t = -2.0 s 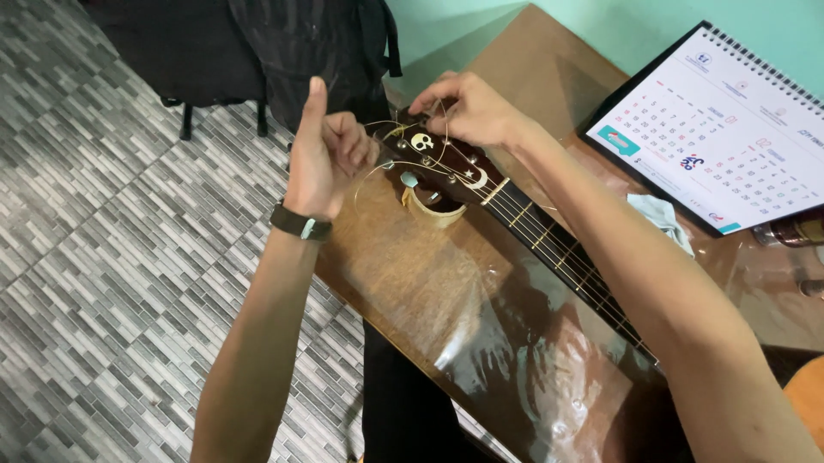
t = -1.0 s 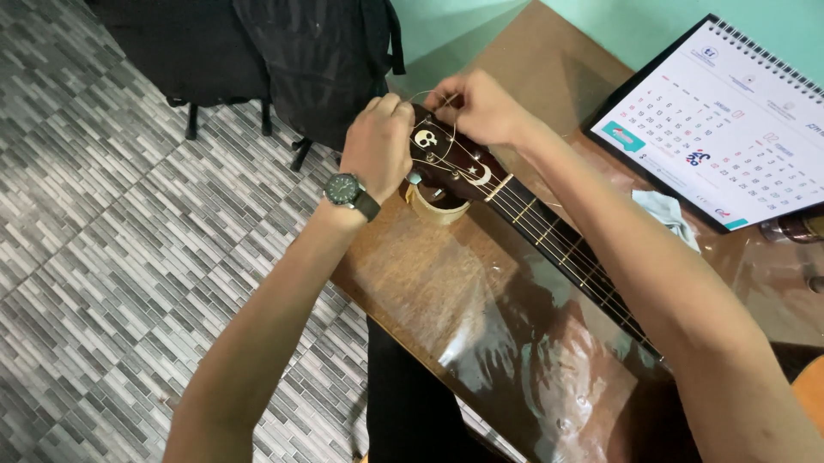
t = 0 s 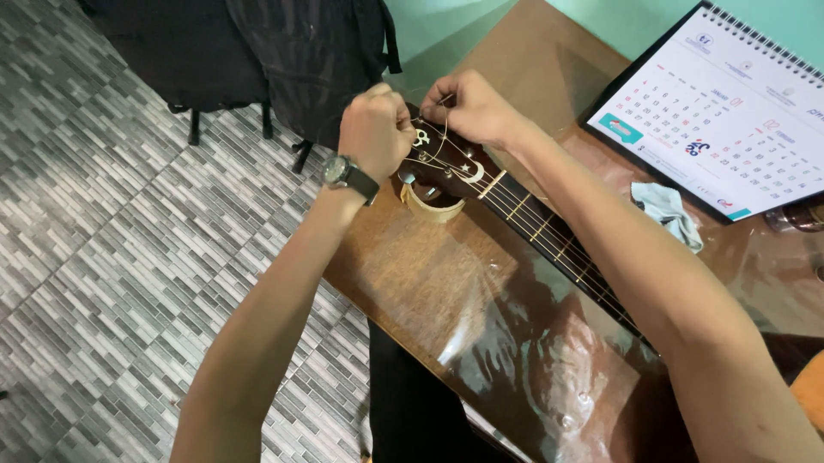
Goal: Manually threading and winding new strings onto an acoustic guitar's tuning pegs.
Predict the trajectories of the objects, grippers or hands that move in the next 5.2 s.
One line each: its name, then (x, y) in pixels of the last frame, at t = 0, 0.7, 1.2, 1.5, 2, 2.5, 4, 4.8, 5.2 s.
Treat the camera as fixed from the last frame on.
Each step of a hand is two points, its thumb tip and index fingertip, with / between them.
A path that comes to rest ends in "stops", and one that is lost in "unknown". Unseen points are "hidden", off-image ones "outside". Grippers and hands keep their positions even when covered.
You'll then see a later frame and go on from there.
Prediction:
bronze guitar string with a curled end: (445, 130) (441, 132) (442, 133) (446, 128) (433, 132) (438, 129) (433, 128) (435, 124) (430, 116)
left hand: (394, 123)/(397, 131) (402, 128)/(406, 130) (404, 119)/(407, 130) (403, 121)/(409, 132) (414, 125)/(413, 119) (400, 124)/(407, 131) (414, 112)/(412, 121) (402, 114)/(413, 115) (402, 117)/(419, 116)
right hand: (424, 114)/(423, 117) (429, 116)/(433, 116) (432, 111)/(438, 105) (428, 109)/(433, 113) (432, 112)/(431, 111) (428, 110)/(431, 117) (425, 105)/(426, 111) (419, 76)/(431, 92) (427, 90)/(439, 93)

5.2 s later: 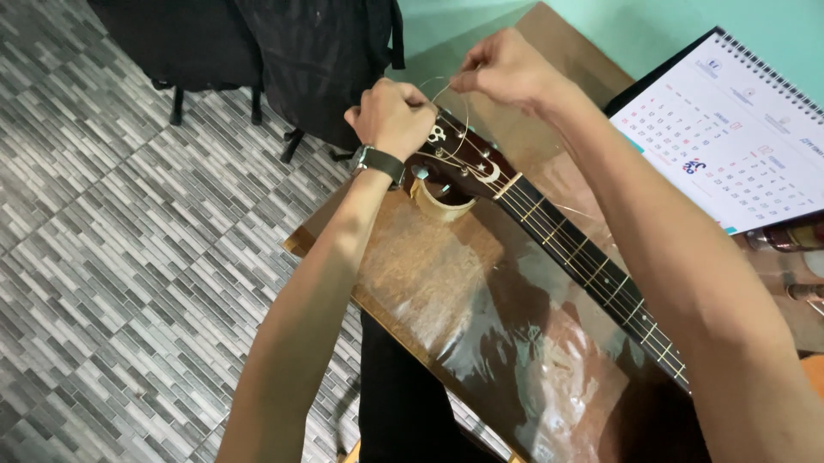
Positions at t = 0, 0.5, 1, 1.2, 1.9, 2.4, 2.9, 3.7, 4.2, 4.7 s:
bronze guitar string with a curled end: (466, 113) (454, 102) (512, 69) (566, 132) (529, 153) (476, 182) stops
thin metal guitar string: hidden hidden hidden hidden (403, 110) (403, 110) (305, 129) (362, 140) stops
left hand: (420, 113)/(436, 113) (428, 90)/(432, 92) (447, 57)/(436, 65) (412, 73)/(386, 92) (403, 110)/(424, 89) (396, 155)/(395, 146) (347, 144)/(345, 138) (389, 149)/(396, 150) (407, 167)/(400, 163) (407, 158)/(397, 152)
right hand: (448, 87)/(461, 92) (463, 25)/(479, 19) (510, 88)/(519, 72) (552, 101)/(565, 116) (458, 120)/(469, 97) (499, 116)/(502, 109) (582, 238)/(573, 221) (607, 277)/(603, 271) (606, 273)/(604, 266) (588, 256)/(589, 261)

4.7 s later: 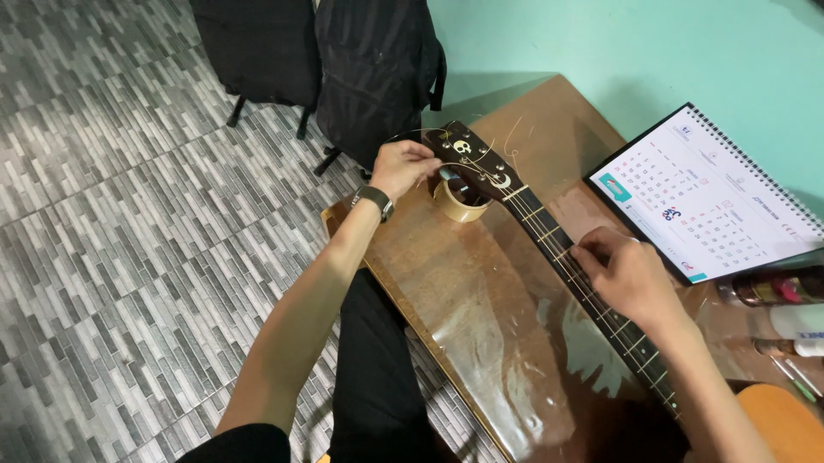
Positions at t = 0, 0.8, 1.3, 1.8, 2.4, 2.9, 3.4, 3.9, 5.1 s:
thin metal guitar string: (412, 131) (412, 134) (398, 112) (406, 102) (422, 110) (417, 111) (408, 104) (402, 85) (426, 113)
left hand: (441, 161)/(433, 157) (426, 155)/(427, 151) (441, 154)/(440, 142) (445, 149)/(445, 144) (448, 146)/(445, 139) (441, 147)/(443, 144) stops
right hand: (577, 252)/(579, 258) (442, 127)/(446, 123) (444, 135)/(443, 130) (445, 125)/(446, 122) (446, 131)/(449, 127) (448, 132)/(445, 131) (443, 130)/(440, 136) (446, 135)/(451, 140) (443, 132)/(441, 131)

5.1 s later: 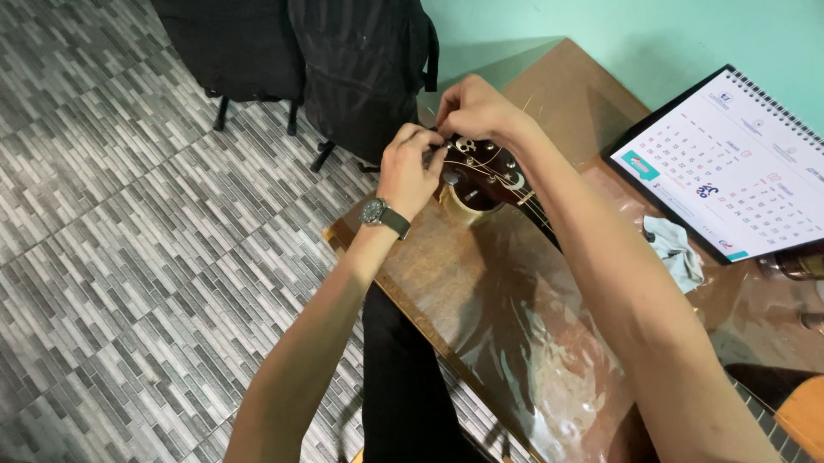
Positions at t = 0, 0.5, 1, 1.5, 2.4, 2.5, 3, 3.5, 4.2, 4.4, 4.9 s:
thin metal guitar string: (422, 109) (414, 69) (408, 84) (429, 143) (433, 131) (429, 138) (430, 129) (506, 134) (577, 159) hidden hidden
thick bronze guitar string: (456, 162) (456, 162) (456, 162) (456, 162) (456, 162) (456, 162) (456, 162) (456, 162) (523, 173) (512, 169) (491, 173)
left hand: (444, 148)/(443, 142) (438, 144)/(437, 149) (448, 154)/(438, 155) (416, 117)/(417, 148) (429, 115)/(421, 123) (423, 126)/(407, 148) (412, 115)/(396, 132) (442, 114)/(421, 113) (499, 161)/(500, 154) (475, 151)/(478, 143) (459, 168)/(453, 160)
right hand: (444, 133)/(442, 132) (442, 119)/(447, 128) (440, 124)/(447, 138) (449, 130)/(442, 131) (457, 141)/(448, 137) (462, 133)/(455, 133) (505, 153)/(505, 153) (544, 149)/(537, 148) (582, 167)/(590, 156) (588, 159)/(585, 139) (478, 163)/(476, 156)

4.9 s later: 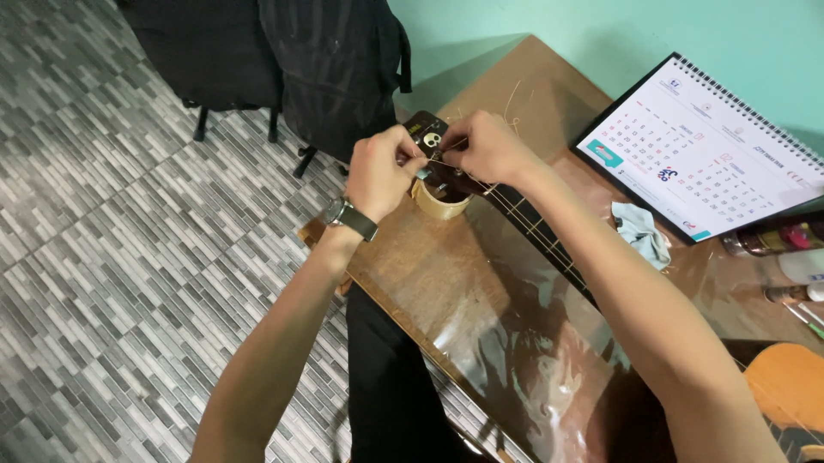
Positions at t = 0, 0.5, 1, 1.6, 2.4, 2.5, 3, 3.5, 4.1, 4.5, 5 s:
thick bronze guitar string: (435, 161) (432, 161) (435, 158) (434, 155) (420, 173) (420, 170) (426, 170) (434, 168) stops
left hand: (423, 162)/(416, 155) (423, 161)/(416, 167) (427, 165)/(418, 170) (436, 157)/(427, 155) (422, 162)/(415, 160) (419, 170)/(415, 171) (421, 163)/(416, 172) (436, 165)/(431, 166) (422, 161)/(419, 166) (431, 160)/(429, 152) (428, 157)/(429, 162)
right hand: (441, 156)/(439, 150) (441, 153)/(438, 150) (443, 149)/(442, 150) (441, 152)/(437, 144) (441, 192)/(440, 192) (435, 169)/(432, 171) (445, 155)/(442, 149) stops

